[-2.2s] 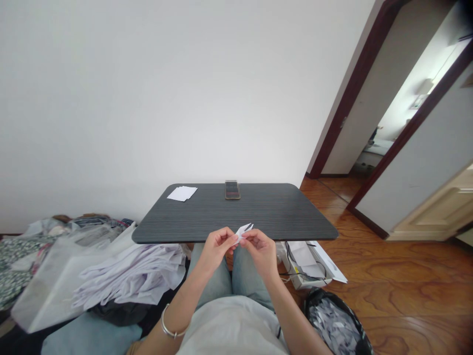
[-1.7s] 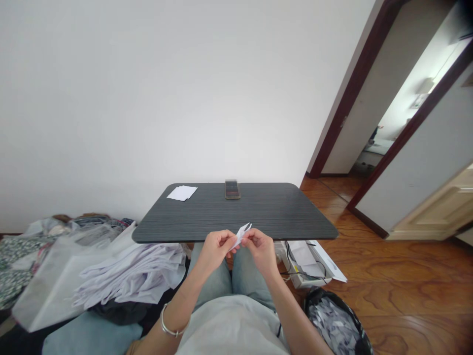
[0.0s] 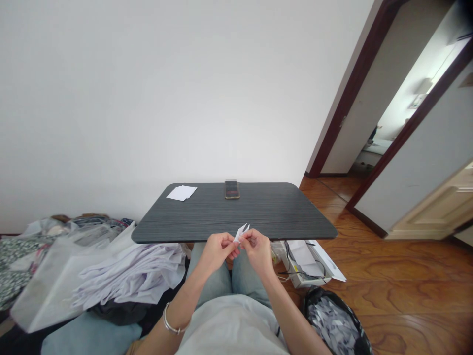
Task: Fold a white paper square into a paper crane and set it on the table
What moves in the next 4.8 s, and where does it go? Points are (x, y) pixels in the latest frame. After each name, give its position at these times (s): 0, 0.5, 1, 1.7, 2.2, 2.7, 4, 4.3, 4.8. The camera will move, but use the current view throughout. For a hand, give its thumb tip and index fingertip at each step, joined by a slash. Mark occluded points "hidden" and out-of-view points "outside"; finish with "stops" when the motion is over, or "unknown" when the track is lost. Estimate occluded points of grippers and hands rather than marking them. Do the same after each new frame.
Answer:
partly folded white paper crane: (240, 233) (239, 233) (240, 234) (239, 234) (240, 237) (243, 241) (246, 246) stops
left hand: (242, 242)/(238, 249) (240, 239)/(236, 248) (242, 240)/(238, 248) (243, 240)/(239, 250) (243, 243)/(240, 251) (244, 248)/(239, 256) (243, 243)/(240, 263) (244, 243)/(243, 261) (246, 247)/(242, 260)
right hand: (240, 238)/(242, 242) (244, 232)/(246, 229) (243, 234)/(246, 231) (245, 233)/(255, 230) (250, 233)/(247, 230) (254, 237)/(252, 238) (253, 241)/(252, 242) (253, 240)/(253, 243) (252, 246)/(252, 248)

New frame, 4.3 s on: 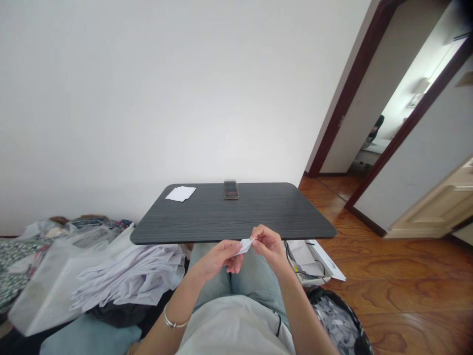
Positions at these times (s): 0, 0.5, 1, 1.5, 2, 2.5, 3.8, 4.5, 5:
left hand: (242, 243)/(241, 262) (245, 248)/(241, 260) (245, 249)/(242, 261) (244, 247)/(241, 257) (244, 247)/(241, 258) (244, 248)/(241, 259) (242, 243)/(238, 254) (241, 239)/(236, 251) (239, 236)/(239, 247)
right hand: (251, 240)/(252, 243) (250, 246)/(251, 249) (251, 249)/(253, 253) (250, 246)/(252, 250) (249, 246)/(246, 247) (250, 247)/(249, 250) (246, 240)/(248, 246) (244, 235)/(247, 245) (243, 232)/(246, 242)

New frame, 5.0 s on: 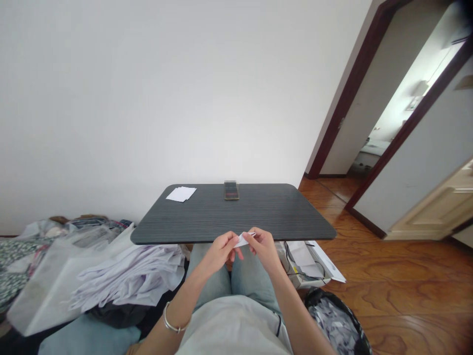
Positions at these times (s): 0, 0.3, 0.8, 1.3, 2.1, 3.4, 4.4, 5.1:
left hand: (239, 236)/(239, 247) (237, 236)/(239, 246) (238, 236)/(238, 250) (238, 238)/(233, 236) (236, 232)/(234, 230) (237, 236)/(237, 236) stops
right hand: (244, 233)/(246, 242) (247, 230)/(249, 236) (244, 236)/(248, 234) (250, 229)/(251, 219) (240, 239)/(238, 240) (239, 243)/(238, 244) (241, 240)/(242, 242) (242, 235)/(244, 240)

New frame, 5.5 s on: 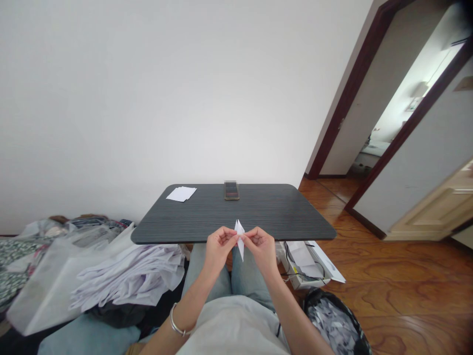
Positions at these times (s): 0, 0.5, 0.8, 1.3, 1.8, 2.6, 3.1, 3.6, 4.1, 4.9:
partly folded white paper crane: (240, 238) (239, 237) (237, 237) (238, 232) (234, 231) (238, 236) (238, 241) (237, 242) (237, 242) (235, 249)
left hand: (241, 236)/(237, 236) (239, 236)/(233, 231) (237, 234)/(231, 230) (238, 233)/(236, 233) (237, 231)/(234, 235) (235, 230)/(236, 237) (236, 231)/(237, 233) (234, 228)/(235, 235) (234, 231)/(233, 231) (229, 237)/(224, 236)
right hand: (240, 236)/(245, 239) (242, 235)/(247, 231) (242, 235)/(245, 231) (241, 236)/(241, 237) (240, 238)/(237, 240) (239, 238)/(242, 243) (238, 241)/(241, 246) (238, 243)/(241, 248) (237, 242)/(240, 248) (236, 250)/(241, 255)

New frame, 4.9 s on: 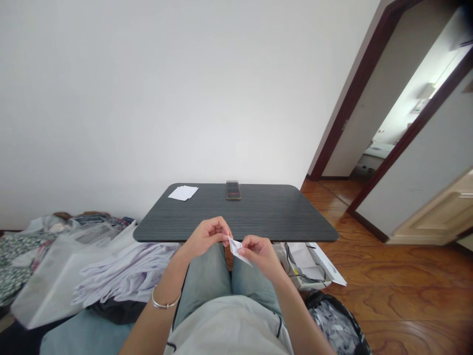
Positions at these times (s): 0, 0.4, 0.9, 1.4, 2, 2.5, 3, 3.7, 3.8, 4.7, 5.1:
left hand: (231, 237)/(225, 235) (231, 237)/(230, 237) (232, 241)/(228, 238) (232, 237)/(226, 233) (230, 238)/(228, 236) (227, 236)/(229, 239) (227, 232)/(227, 238) (229, 230)/(230, 235) (229, 229)/(230, 235) (242, 236)/(240, 227) (240, 235)/(234, 225)
right hand: (237, 250)/(242, 255) (238, 247)/(243, 253) (237, 249)/(242, 254) (238, 249)/(242, 254) (239, 246)/(242, 252) (239, 246)/(242, 252) (238, 245)/(240, 250) (238, 244)/(240, 250) (237, 244)/(240, 250) (241, 238)/(243, 248) (245, 240)/(242, 240)

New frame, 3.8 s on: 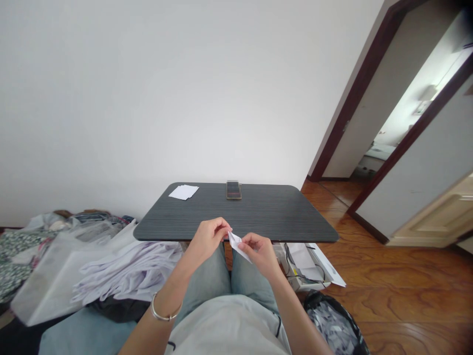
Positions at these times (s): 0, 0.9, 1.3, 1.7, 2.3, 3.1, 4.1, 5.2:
partly folded white paper crane: (236, 243) (240, 242) (237, 242) (240, 246) (246, 240) (246, 232) stops
left hand: (229, 229)/(230, 234) (243, 235)/(241, 227) (240, 235)/(235, 224) (246, 237)/(240, 225) (243, 246)/(244, 242) (244, 241)/(243, 245) (243, 235)/(241, 241) (242, 233)/(238, 234)
right hand: (238, 244)/(240, 250) (242, 238)/(243, 248) (245, 240)/(243, 240) (243, 248)/(241, 253) (249, 242)/(247, 247) (249, 240)/(250, 245) (246, 236)/(246, 241) (247, 235)/(251, 233)

